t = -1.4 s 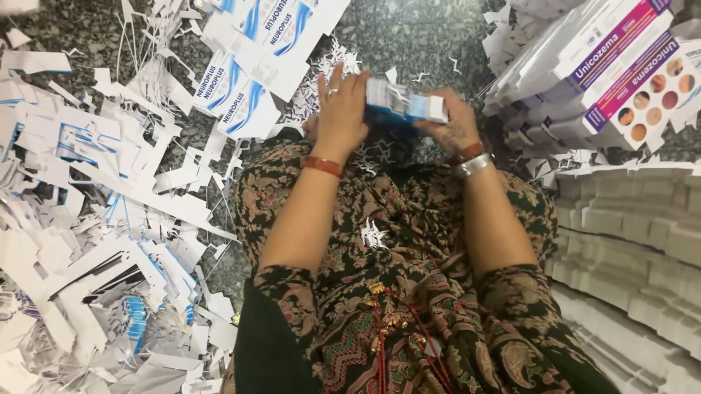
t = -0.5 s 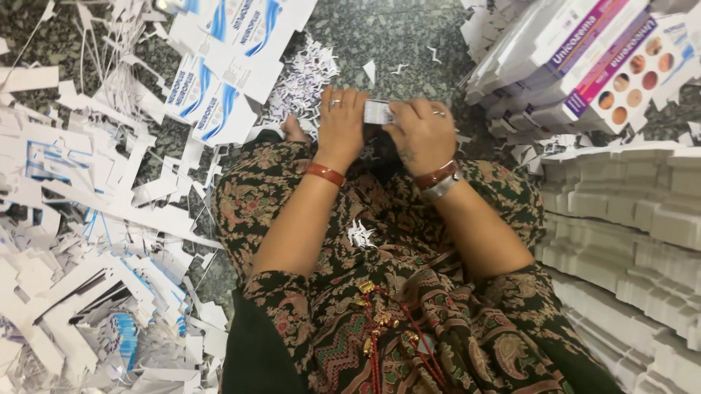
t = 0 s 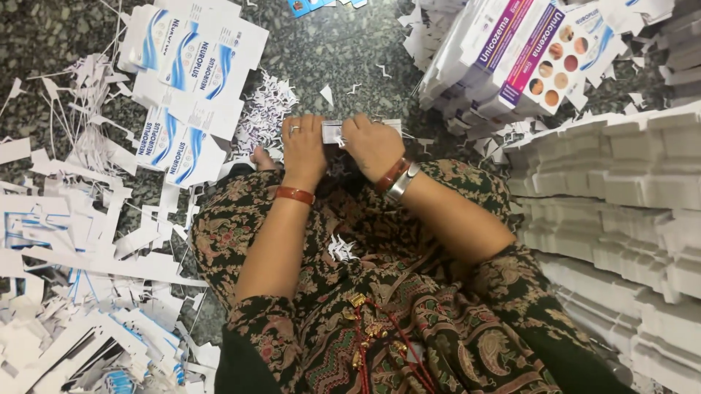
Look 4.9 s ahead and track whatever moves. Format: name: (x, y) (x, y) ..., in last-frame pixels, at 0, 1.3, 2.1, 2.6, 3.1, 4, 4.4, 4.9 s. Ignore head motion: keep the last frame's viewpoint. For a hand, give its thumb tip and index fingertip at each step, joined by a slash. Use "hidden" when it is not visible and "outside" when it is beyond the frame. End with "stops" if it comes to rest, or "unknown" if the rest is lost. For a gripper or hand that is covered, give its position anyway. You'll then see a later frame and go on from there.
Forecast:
left hand: (318, 139)/(321, 119) (317, 136)/(318, 122) (332, 145)/(315, 117) (318, 134)/(309, 117) (303, 151)/(278, 118) (298, 117)/(299, 117) (329, 136)/(327, 130) (337, 134)/(334, 132)
right hand: (345, 145)/(352, 134) (338, 185)/(335, 181) (388, 157)/(395, 96) (386, 136)/(385, 104) (351, 143)/(360, 111) (351, 147)/(349, 119) stops

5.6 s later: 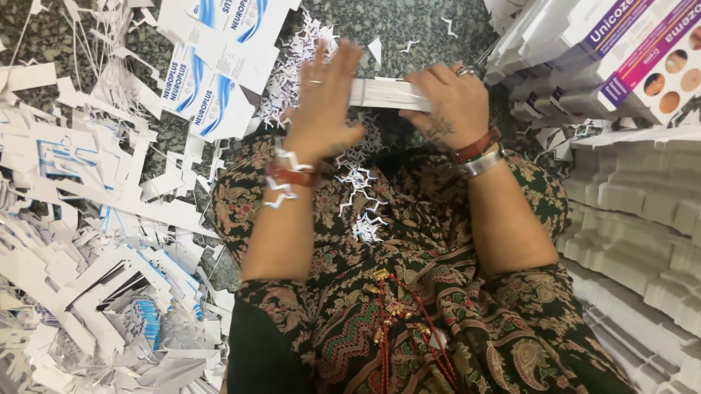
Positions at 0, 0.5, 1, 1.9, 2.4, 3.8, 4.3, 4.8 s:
stack of blue Ucomol Gel carton blanks: (394, 94) (391, 91) (412, 90) (362, 86) (344, 61) (283, 39) (281, 46) (297, 48)
smaller stack of blue Ucomol Gel carton blanks: hidden hidden hidden hidden outside (406, 39) (401, 49) outside
left hand: (364, 118)/(351, 45) (381, 113)/(367, 67) (392, 106)/(384, 69) (325, 91)/(304, 102) (305, 90)/(295, 85) (272, 78)/(261, 72) (265, 73)/(245, 70) (280, 65)/(266, 63)
right hand: (401, 116)/(407, 81) (397, 106)/(402, 82) (502, 42)/(491, 42) (420, 91)/(408, 75) (436, 48)/(410, 48) (419, 84)/(454, 59) (424, 86)/(462, 59) outside

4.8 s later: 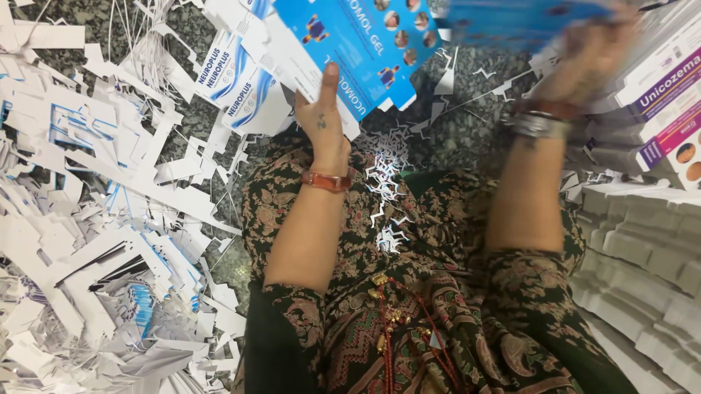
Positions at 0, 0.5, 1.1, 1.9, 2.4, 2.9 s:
stack of blue Ucomol Gel carton blanks: (350, 53) (396, 99) (430, 92) (415, 79) (423, 78) (418, 86)
smaller stack of blue Ucomol Gel carton blanks: (520, 22) (480, 96) (447, 81) (415, 90) (421, 89) (420, 95)
left hand: (333, 67)/(314, 61) (399, 97)/(388, 89) (386, 89)/(380, 81) (365, 92)/(346, 45) (374, 119)/(360, 44) (401, 126)/(366, 41)
right hand: (596, 22)/(611, 10) (449, 27)/(450, 12) (490, 72)/(525, 31) (457, 85)/(453, 80) (448, 115)/(478, 44) (441, 101)/(457, 74)

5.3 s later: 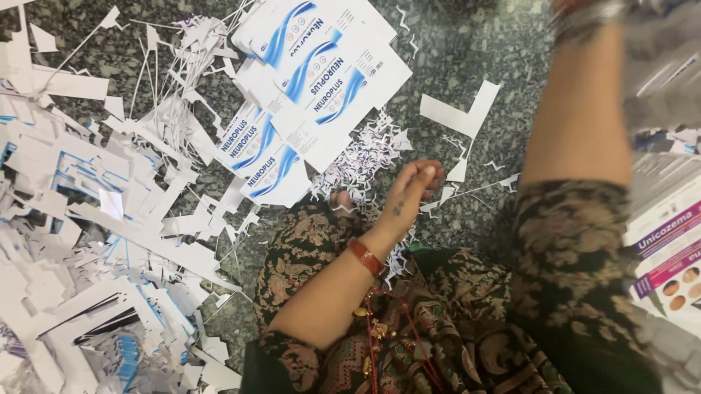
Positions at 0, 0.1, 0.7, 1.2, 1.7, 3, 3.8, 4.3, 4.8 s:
stack of white Neuroplus carton blanks: (307, 98) (307, 98) (307, 98) (307, 98) (320, 99) (319, 110) (425, 166) (411, 162) (402, 163)
L-shaped white paper offcut: (464, 118) (464, 118) (431, 222) (439, 224) (458, 238) stops
left hand: (428, 169)/(437, 166) (430, 173)/(439, 168) (425, 212)/(412, 193) (403, 217)/(384, 178) (311, 164)/(266, 127) (333, 169)/(303, 141) (395, 207)/(411, 174) (400, 202)/(413, 174) (425, 216)/(437, 163)

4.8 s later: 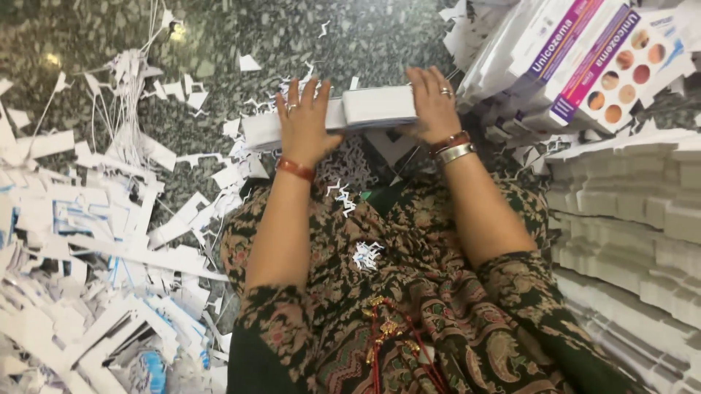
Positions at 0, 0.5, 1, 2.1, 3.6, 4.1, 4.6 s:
stack of white Neuroplus carton blanks: (340, 114) (347, 109) (343, 114) (358, 130) stops
left hand: (344, 138)/(328, 80) (365, 128)/(336, 72) (353, 129)/(331, 111) (322, 158)/(321, 114) (310, 142)/(283, 95) (318, 166)/(306, 124) (315, 161)/(302, 142)
right hand: (400, 132)/(407, 70) (409, 131)/(410, 75) (409, 119)/(429, 70) (356, 149)/(352, 110) (368, 155)/(369, 108) (359, 151)/(365, 113) (353, 147)/(363, 110)

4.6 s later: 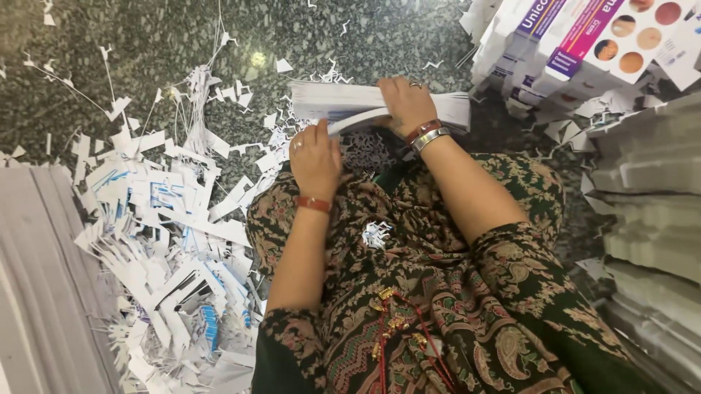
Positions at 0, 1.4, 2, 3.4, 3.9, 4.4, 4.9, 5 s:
stack of white Neuroplus carton blanks: (379, 105) (381, 108) (384, 108) (373, 108) (369, 106) stops
left hand: (337, 141)/(322, 124) (310, 127)/(311, 134) (337, 157)/(325, 141) (324, 164)/(331, 148) (339, 159)/(330, 154) (324, 151)/(309, 151) (425, 347)/(487, 301) (414, 391)/(519, 385)

